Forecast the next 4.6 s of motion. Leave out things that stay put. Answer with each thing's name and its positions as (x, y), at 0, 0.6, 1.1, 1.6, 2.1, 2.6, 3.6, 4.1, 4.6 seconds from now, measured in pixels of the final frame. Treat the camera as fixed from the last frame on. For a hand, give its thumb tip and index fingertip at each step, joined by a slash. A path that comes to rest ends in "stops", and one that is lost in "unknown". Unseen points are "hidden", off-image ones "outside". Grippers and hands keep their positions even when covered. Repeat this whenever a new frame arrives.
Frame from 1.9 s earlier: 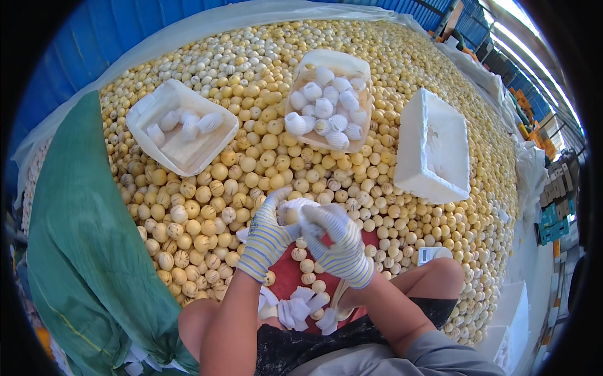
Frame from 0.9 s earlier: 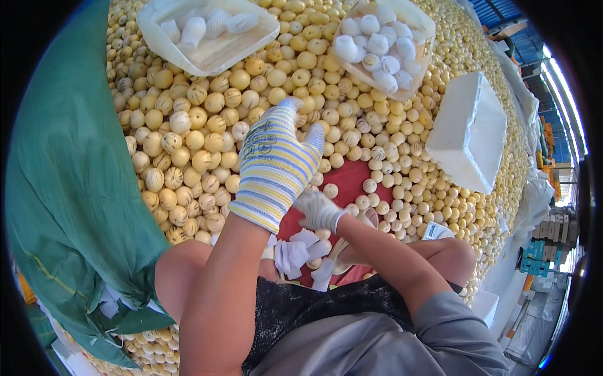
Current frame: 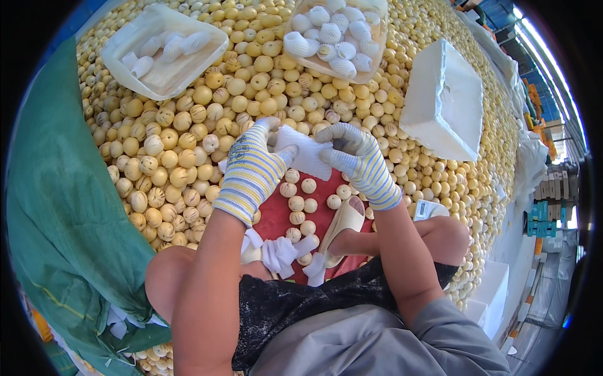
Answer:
white foam net sleeve: (304, 153) (292, 134) (279, 151) (263, 150) (284, 155) (314, 144) (292, 176) (156, 57) (156, 57)
pale yellow round fruit: (309, 185) (309, 185) (305, 186) (313, 158) (307, 136) (320, 146) hidden hidden hidden
left hand: (293, 150)/(274, 125) (300, 147)/(299, 118) (279, 143)/(282, 131) (261, 144)/(261, 130) (301, 137)/(293, 123) (314, 147)/(302, 110) (290, 159)/(273, 136) (260, 122)/(245, 107) (272, 130)/(259, 119)
right hand: (324, 153)/(319, 139) (311, 131)/(307, 118) (306, 187)/(309, 179) (325, 152)/(311, 155) (318, 151)/(310, 118) (316, 155)/(302, 133) (294, 172)/(291, 166) (255, 161)/(254, 150) (301, 214)/(302, 209)

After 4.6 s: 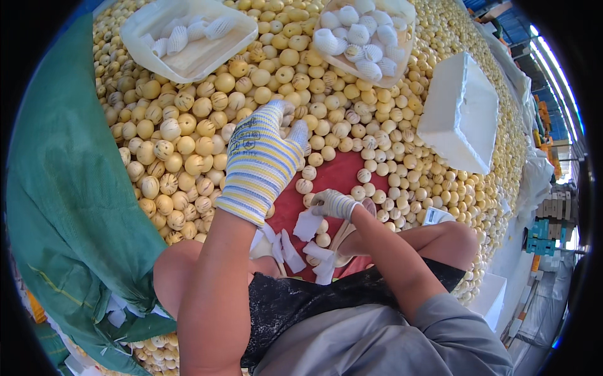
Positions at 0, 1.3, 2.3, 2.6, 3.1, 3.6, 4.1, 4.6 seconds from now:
white foam net sleeve: (307, 224) (331, 155) (300, 135) (296, 150) (282, 146) (307, 142) (349, 142) (325, 137)
yellow round fruit: hidden hidden hidden hidden hidden (346, 133) (362, 145) (321, 134)
left hand: (315, 126)/(300, 113) (348, 155)/(336, 134) (339, 143)/(333, 111) (321, 135)/(312, 114) (307, 134)/(299, 115) (354, 139)/(339, 117) (368, 152)/(352, 114) (330, 149)/(310, 103)
right hand: (320, 212)/(320, 207) (371, 165)/(359, 153) (347, 133)/(334, 133) (323, 166)/(317, 155) (320, 164)/(321, 152) (348, 156)/(345, 114) (384, 142)/(354, 115) (349, 148)/(356, 121)

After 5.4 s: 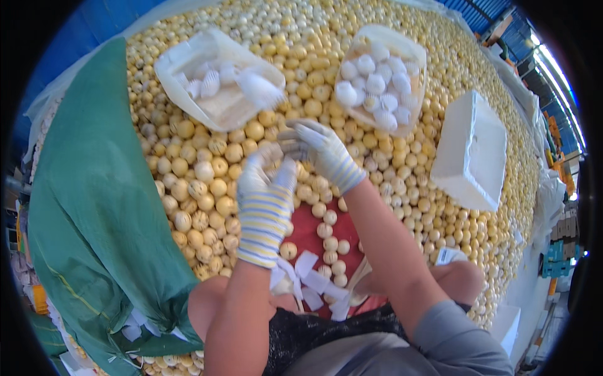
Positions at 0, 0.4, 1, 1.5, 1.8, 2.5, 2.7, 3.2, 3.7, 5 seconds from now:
white foam net sleeve: (259, 89) (220, 87) stops
white foam net sleeve: hidden hidden (352, 200) (337, 208) (329, 215) (337, 221) (325, 199) (292, 160) (335, 172) (375, 88)
yellow round fruit: hidden hidden hidden hidden hidden hidden hidden (328, 156) (336, 185) hidden
left hand: (293, 160)/(280, 145) (298, 159)/(289, 149) (325, 193)/(316, 172) (327, 201)/(325, 176) (317, 202)/(317, 187) (340, 222)/(342, 201) (315, 204)/(315, 185) (304, 188)/(289, 157) (339, 189)/(324, 164) (301, 171)/(290, 157)
right hand: (298, 126)/(288, 121) (299, 271)/(302, 257) (364, 197)/(354, 184) (347, 207)/(346, 194) (338, 211)/(343, 203) (330, 214)/(323, 202) (323, 170)/(330, 159) (339, 149)/(328, 155) (364, 176)/(352, 185) (381, 123)/(372, 116)

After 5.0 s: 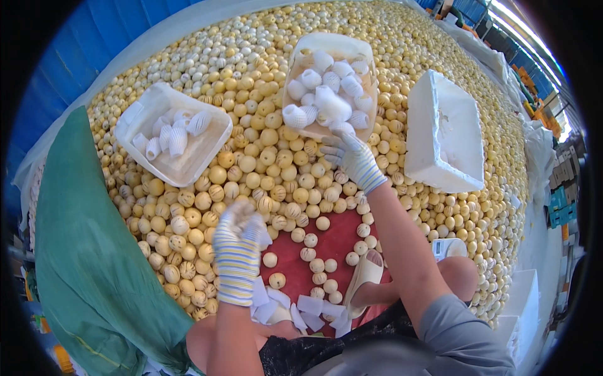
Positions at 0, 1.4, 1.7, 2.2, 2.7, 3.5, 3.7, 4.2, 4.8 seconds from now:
white foam net sleeve: hidden (305, 227) (310, 234) (298, 226) (275, 232) (284, 206) (297, 204) (329, 218) (312, 225)
left hand: (262, 214)/(251, 201) (285, 232)/(281, 226) (297, 248)/(296, 243) (283, 237)/(276, 211) (264, 240)/(261, 219) (280, 229)/(265, 203) (296, 238)/(281, 204) (291, 234)/(288, 202) (305, 234)/(291, 208)
right hand: (342, 141)/(334, 135) (309, 235)/(303, 232) (309, 237)/(306, 239) (295, 242)/(291, 234) (274, 251)/(270, 240) (312, 206)/(287, 221) (311, 210)/(289, 230) (327, 198)/(308, 200) (313, 246)/(315, 227)

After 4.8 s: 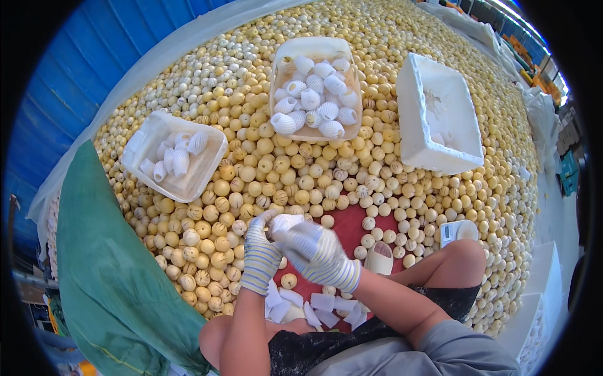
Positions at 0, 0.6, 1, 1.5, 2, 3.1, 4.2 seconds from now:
white foam net sleeve: (287, 226) (321, 198) (307, 126) stops
white foam net sleeve: hidden hidden hidden hidden (281, 208) (269, 230) (261, 217)
left hand: (290, 236)/(274, 213) (276, 226)/(261, 214) (250, 223)/(241, 213) (217, 225)/(220, 218) (258, 228)/(250, 220) (268, 235)/(254, 202) (285, 236)/(275, 204)
right hand: (291, 245)/(286, 228) (318, 188)/(312, 192) (306, 207)/(308, 207) (269, 292)/(271, 280) (312, 208)/(311, 189) (290, 218)/(294, 213) (306, 204)/(291, 222)

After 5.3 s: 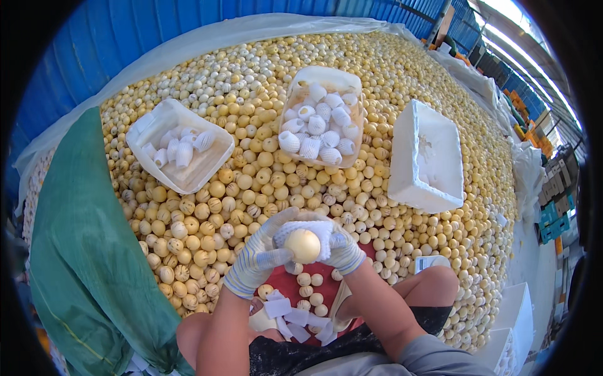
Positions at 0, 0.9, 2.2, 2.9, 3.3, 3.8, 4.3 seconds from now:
white foam net sleeve: (309, 231) (257, 186) (200, 150) stops
white foam net sleeve: hidden hidden (294, 225) (281, 244) (282, 230) (268, 236) (272, 223)
left hand: (292, 252)/(295, 211) (222, 216)/(210, 205) (260, 231)/(251, 218) (274, 239)/(263, 222) (282, 240)/(268, 216) (262, 240)/(255, 224) (268, 211)/(263, 210)
right hand: (318, 243)/(295, 217) (261, 194)/(253, 196) (301, 228)/(302, 218) (286, 257)/(286, 239) (301, 225)/(277, 225) (275, 190)/(275, 172) (287, 209)/(281, 194)

